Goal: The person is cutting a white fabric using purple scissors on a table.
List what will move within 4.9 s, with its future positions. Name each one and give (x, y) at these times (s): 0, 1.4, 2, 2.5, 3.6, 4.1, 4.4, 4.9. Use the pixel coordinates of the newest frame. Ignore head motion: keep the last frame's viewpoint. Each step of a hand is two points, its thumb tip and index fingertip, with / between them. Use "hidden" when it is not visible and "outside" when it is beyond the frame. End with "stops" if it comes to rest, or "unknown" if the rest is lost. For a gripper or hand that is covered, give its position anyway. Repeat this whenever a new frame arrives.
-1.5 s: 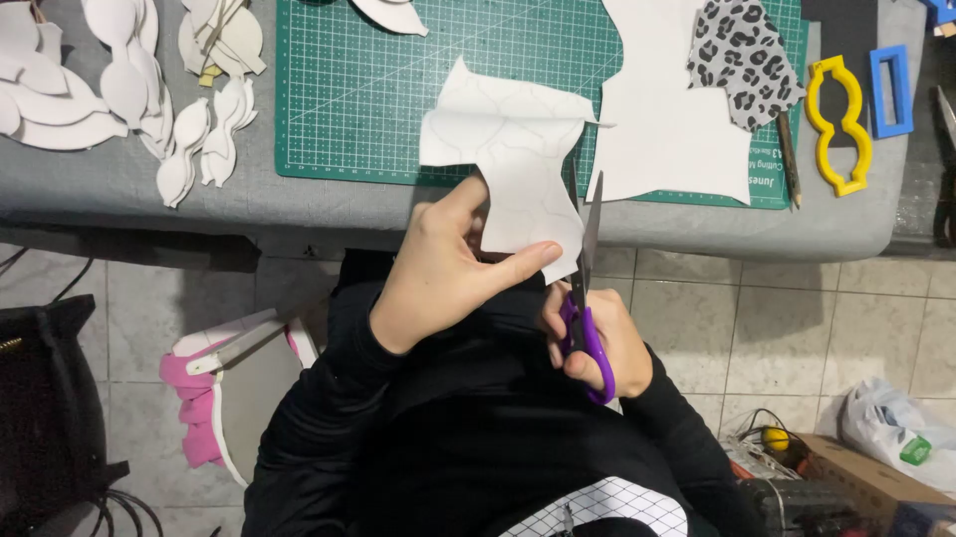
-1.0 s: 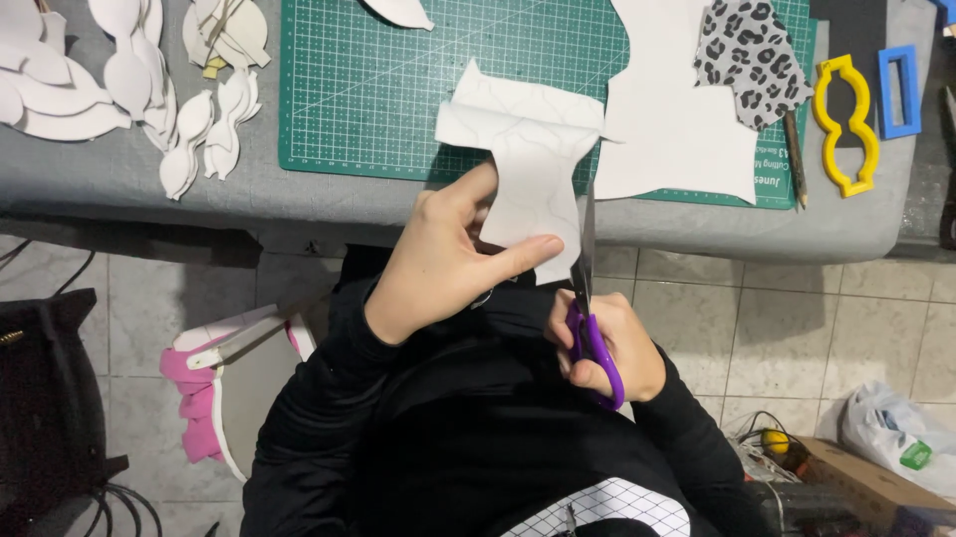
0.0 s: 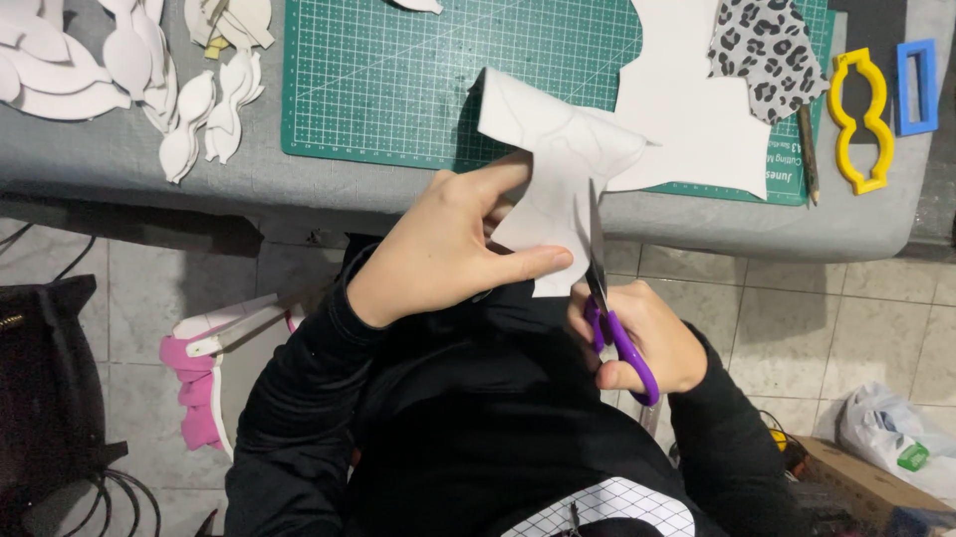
purple-handled scissors: (602, 301) (613, 286) (614, 281) (611, 277) (579, 308) (578, 310) (583, 313) (582, 304)
white fabric sheet with traced outlines and leopard-print reverse: (562, 167) (585, 161) (594, 164) (582, 170) (568, 165) (563, 163) (575, 159) (562, 165)
left hand: (563, 259)/(525, 216) (564, 252)/(570, 143) (562, 258)/(577, 147) (561, 234)/(571, 146) (553, 248)/(547, 152) (560, 236)/(539, 125) (570, 216)/(559, 142) (570, 238)/(551, 184)
right hand: (600, 386)/(597, 338) (622, 373)/(637, 327) (623, 367)/(647, 319) (615, 359)/(652, 320) (559, 358)/(558, 333) (554, 359)/(566, 333) (564, 354)/(560, 332) (573, 352)/(544, 321)

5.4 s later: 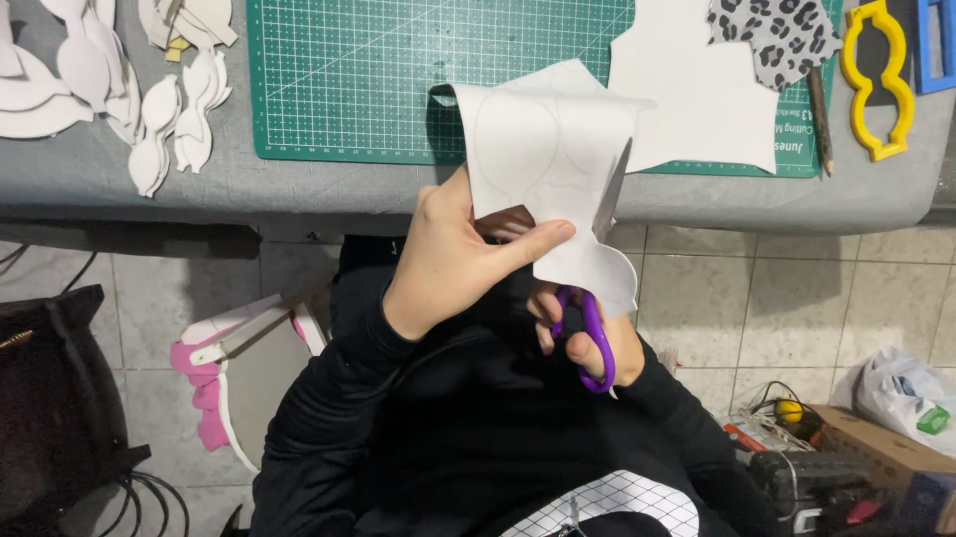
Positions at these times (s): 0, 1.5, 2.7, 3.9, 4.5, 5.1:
purple-handled scissors: (584, 301) (604, 285) (599, 284) (597, 276) (602, 272) (567, 283)
white fabric sheet with traced outlines and leopard-print reverse: (550, 157) (570, 149) (572, 161) (579, 155) (573, 153) (571, 152)
left hand: (564, 231)/(540, 176) (571, 230)/(558, 119) (553, 253)/(567, 119) (550, 247)/(575, 123) (550, 227)/(578, 116) (553, 231)/(563, 112)
right hand: (581, 352)/(550, 312) (594, 352)/(571, 327) (593, 374)/(606, 330) (609, 362)/(609, 312) (599, 354)/(629, 310) (558, 349)/(553, 314)

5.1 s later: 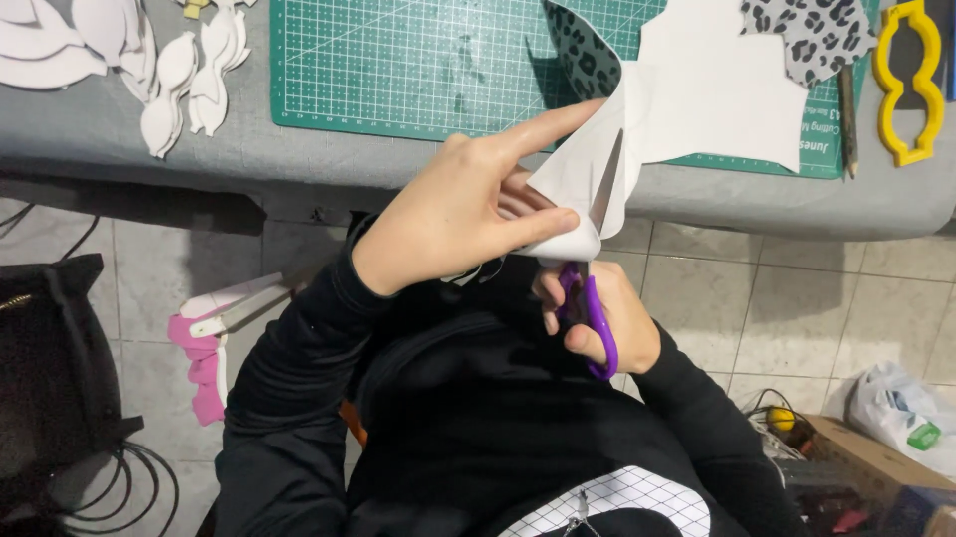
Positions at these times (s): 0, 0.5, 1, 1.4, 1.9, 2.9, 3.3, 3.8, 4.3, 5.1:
purple-handled scissors: (583, 276) (580, 277) (565, 267) (644, 289) (554, 202) (559, 180) (568, 172) (571, 67) (581, 124) (556, 264)
white fabric sheet with traced outlines and leopard-print reverse: (600, 140) (590, 142) (572, 111) (514, 99) (498, 102) (483, 94) (486, 96) (443, 49) stops
small white bow-shaped fabric piece: hidden hidden hidden hidden (424, 202) (414, 194) (407, 185) (388, 171) (484, 138) (512, 97)
left hand: (575, 221)/(595, 99) (568, 220)/(586, 92) (527, 186)/(525, 168) (468, 149)/(467, 142) (454, 157)/(461, 145) (453, 153)/(460, 143) (448, 147)/(445, 139) (433, 143)/(412, 115) (450, 111)/(435, 31) (510, 136)/(509, 127)
right hand: (573, 341)/(564, 307) (562, 334)/(564, 317) (551, 342)/(550, 310) (702, 375)/(669, 343) (601, 278)/(613, 242) (589, 270)/(626, 212) (602, 266)/(643, 206) (553, 181)/(576, 150) (546, 207)/(554, 187) (530, 345)/(544, 297)

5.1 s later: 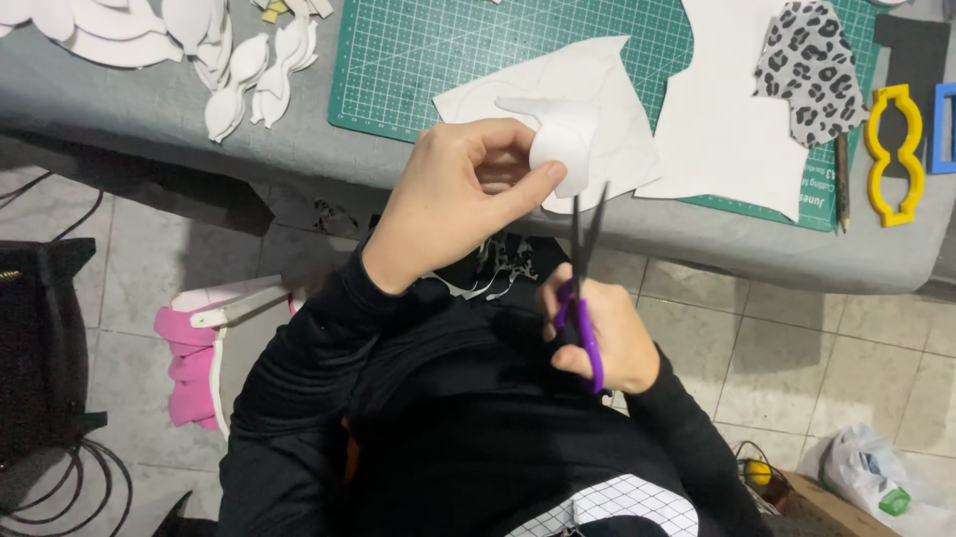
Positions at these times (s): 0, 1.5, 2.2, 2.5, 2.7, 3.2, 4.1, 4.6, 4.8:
purple-handled scissors: (578, 289) (589, 263) (589, 260) (591, 263) (587, 260) (595, 255) (609, 258) stops
small white bow-shaped fabric piece: (562, 140) (588, 139) (577, 155) (576, 147) (581, 140) (581, 140) (612, 148) stops
left hand: (558, 172)/(554, 164) (582, 212)/(575, 215) (585, 216)/(570, 222) (580, 214)/(571, 205) (578, 208)/(560, 175) (584, 207)/(563, 128) (592, 213)/(571, 82) (592, 217)/(589, 78) (594, 209)/(597, 87)
right hand: (555, 358)/(561, 320) (563, 345)/(553, 299) (571, 340)/(540, 291) (569, 340)/(557, 310) (558, 344)/(554, 309) (568, 337)/(558, 292) (590, 346)/(575, 298) (583, 347)/(592, 316) (578, 350)/(592, 313)

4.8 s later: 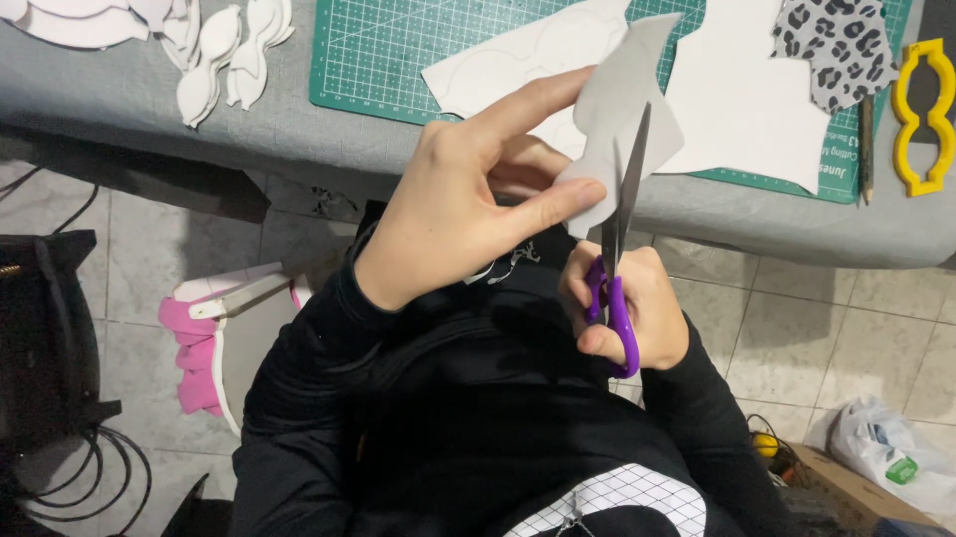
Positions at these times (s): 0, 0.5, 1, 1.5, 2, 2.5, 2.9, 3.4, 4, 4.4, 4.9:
small white bow-shaped fabric piece: (618, 131) (629, 143) (633, 147) (637, 159) (636, 174) (634, 172) (633, 161) (610, 160) (613, 179) stops
left hand: (596, 196)/(600, 60) (599, 204)/(621, 49) (603, 200)/(642, 51) (601, 204)/(652, 70) (603, 222)/(668, 82) (603, 209)/(673, 74) (611, 181)/(607, 89) (598, 177)/(579, 178) (606, 194)/(585, 186) (604, 194)/(587, 187) (609, 177)/(603, 157)
right hand: (580, 346)/(596, 304) (592, 342)/(600, 296) (592, 347)/(617, 308) (604, 340)/(622, 298) (612, 351)/(623, 295) (601, 339)/(629, 297) (593, 325)/(612, 294) (578, 325)/(585, 287) (589, 340)/(579, 287) (578, 327)/(590, 290) (572, 321)/(590, 292)

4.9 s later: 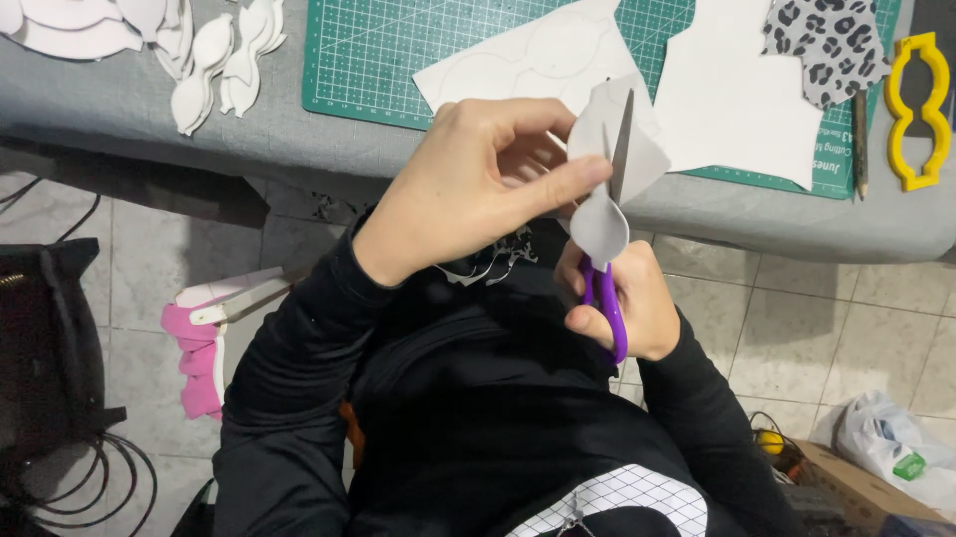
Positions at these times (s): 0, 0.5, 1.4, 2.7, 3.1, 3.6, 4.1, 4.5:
small white bow-shaped fabric piece: (606, 170) (621, 186) (613, 189) (599, 198) (592, 199) (594, 193) (589, 196) (589, 206)
left hand: (598, 173)/(593, 153) (606, 187)/(594, 189) (602, 182)/(591, 189) (603, 191)/(598, 180) (603, 190)/(601, 180) (608, 190)/(601, 187) (607, 185)/(607, 179) (607, 198)/(603, 201)
right hand: (566, 319)/(586, 289) (589, 329)/(561, 230) (591, 326)/(563, 254) (608, 329)/(593, 296) (596, 330)/(599, 304) (606, 335)/(600, 298) (596, 347)/(611, 309) (603, 344)/(607, 298)

